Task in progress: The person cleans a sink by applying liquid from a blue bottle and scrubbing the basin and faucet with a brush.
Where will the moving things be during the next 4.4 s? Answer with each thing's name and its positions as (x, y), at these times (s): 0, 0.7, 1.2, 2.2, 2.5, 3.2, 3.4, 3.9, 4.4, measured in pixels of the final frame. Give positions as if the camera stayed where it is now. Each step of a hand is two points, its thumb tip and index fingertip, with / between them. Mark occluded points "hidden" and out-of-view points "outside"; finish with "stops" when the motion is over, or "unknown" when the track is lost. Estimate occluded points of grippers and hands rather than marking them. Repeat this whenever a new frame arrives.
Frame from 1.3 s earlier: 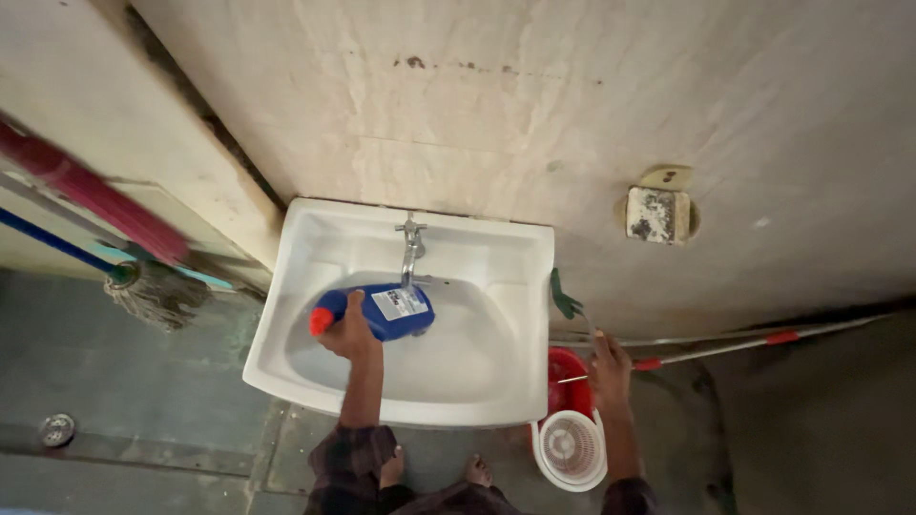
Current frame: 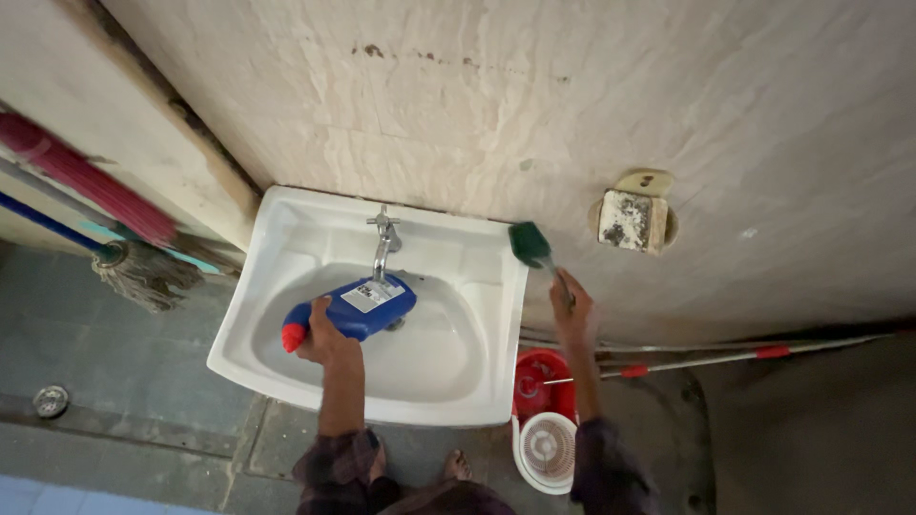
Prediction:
blue cleaner bottle with red cap: (355, 310) (361, 314) (269, 363) (142, 318) (157, 309) (211, 287) (264, 248) (323, 186) (353, 210)
green scrub brush: (541, 259) (522, 348) (399, 309) (329, 252) (293, 306) (394, 302) stops
left hand: (325, 299)/(309, 308) (366, 317)/(353, 291) (268, 362)/(244, 338) (161, 316)/(133, 289) (172, 306)/(145, 279) (222, 266)/(185, 255) (277, 222)/(234, 203) (344, 176)/(302, 155) (372, 192)/(323, 179)
right hand: (558, 293)/(565, 279) (542, 384)/(550, 364) (418, 323)/(422, 317) (344, 269)/(350, 260) (318, 314)/(326, 300) (407, 328)/(409, 323) (411, 329)/(408, 323) stops

